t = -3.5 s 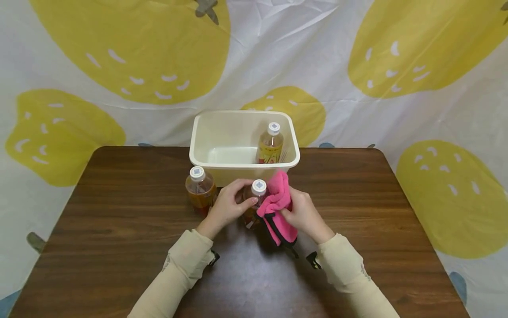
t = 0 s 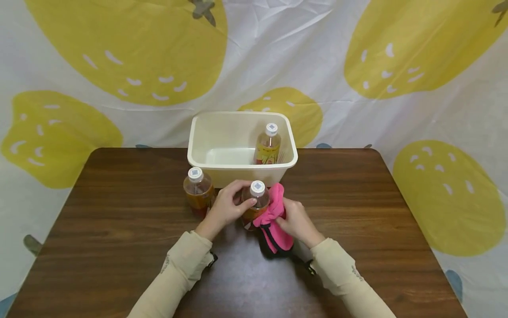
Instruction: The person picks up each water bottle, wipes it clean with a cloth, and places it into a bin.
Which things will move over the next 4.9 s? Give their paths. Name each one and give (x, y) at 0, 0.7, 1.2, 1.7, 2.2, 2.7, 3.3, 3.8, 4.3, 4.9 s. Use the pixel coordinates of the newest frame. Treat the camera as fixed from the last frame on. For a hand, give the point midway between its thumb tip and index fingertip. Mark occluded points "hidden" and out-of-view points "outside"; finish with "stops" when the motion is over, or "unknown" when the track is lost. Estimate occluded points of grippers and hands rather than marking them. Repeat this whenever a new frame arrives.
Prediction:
pink cleaning cloth: (274, 217) (275, 215) (273, 205) (304, 211) (317, 221) (309, 225) (314, 216) (314, 216) stops
right hand: (276, 209) (276, 207) (277, 196) (306, 201) (317, 208) (310, 218) (309, 209) (309, 208) (309, 182) (290, 163)

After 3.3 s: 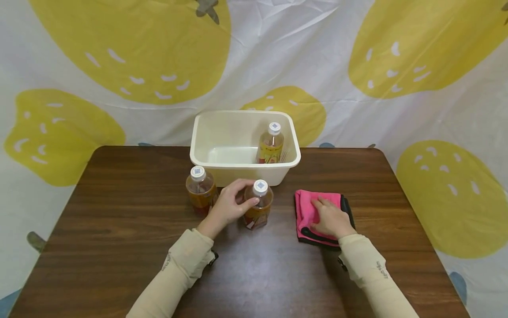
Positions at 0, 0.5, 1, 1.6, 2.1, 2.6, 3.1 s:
white-capped bottle of amber drink: (258, 206) (258, 205) (258, 206) (258, 206) (257, 206) (259, 208) (254, 189)
left hand: (261, 190) (261, 191) (261, 191) (260, 190) (260, 191) (263, 192) (257, 174)
right hand: (311, 209) (311, 208) (312, 182) (292, 162) stops

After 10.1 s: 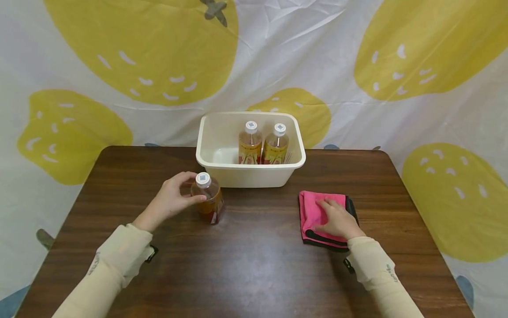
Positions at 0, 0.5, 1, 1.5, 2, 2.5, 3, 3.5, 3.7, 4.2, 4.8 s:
pink cleaning cloth: (321, 217) (320, 217) (315, 220) (309, 224) (251, 215) (217, 201) (215, 199) (220, 211) (221, 215) (220, 213) (216, 200)
right hand: (315, 211) (313, 211) (311, 215) (307, 215) (255, 204) (223, 190) (220, 191) (226, 202) (228, 206) (226, 203) (222, 193)

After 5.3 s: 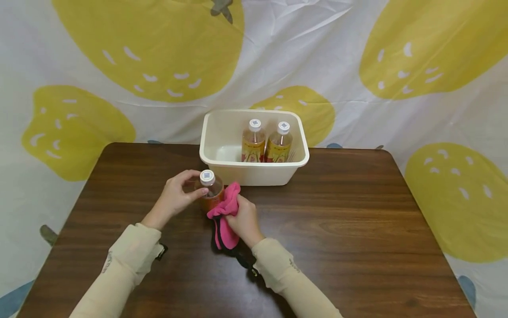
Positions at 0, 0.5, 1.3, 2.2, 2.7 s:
pink cleaning cloth: (225, 214) (223, 206) (223, 212) (227, 217) (223, 197)
right hand: (231, 205) (228, 197) (229, 202) (232, 208) (227, 190)

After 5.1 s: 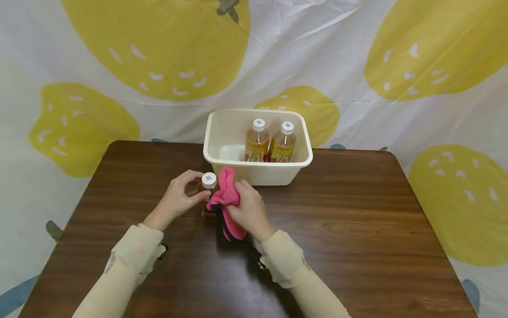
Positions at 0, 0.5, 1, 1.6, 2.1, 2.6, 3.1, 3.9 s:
pink cleaning cloth: (226, 201) (225, 202) (229, 219) (220, 196) (229, 214) (229, 219) (232, 204) (224, 197)
right hand: (230, 194) (231, 196) (236, 213) (226, 192) (235, 207) (236, 212) (237, 198) (229, 192)

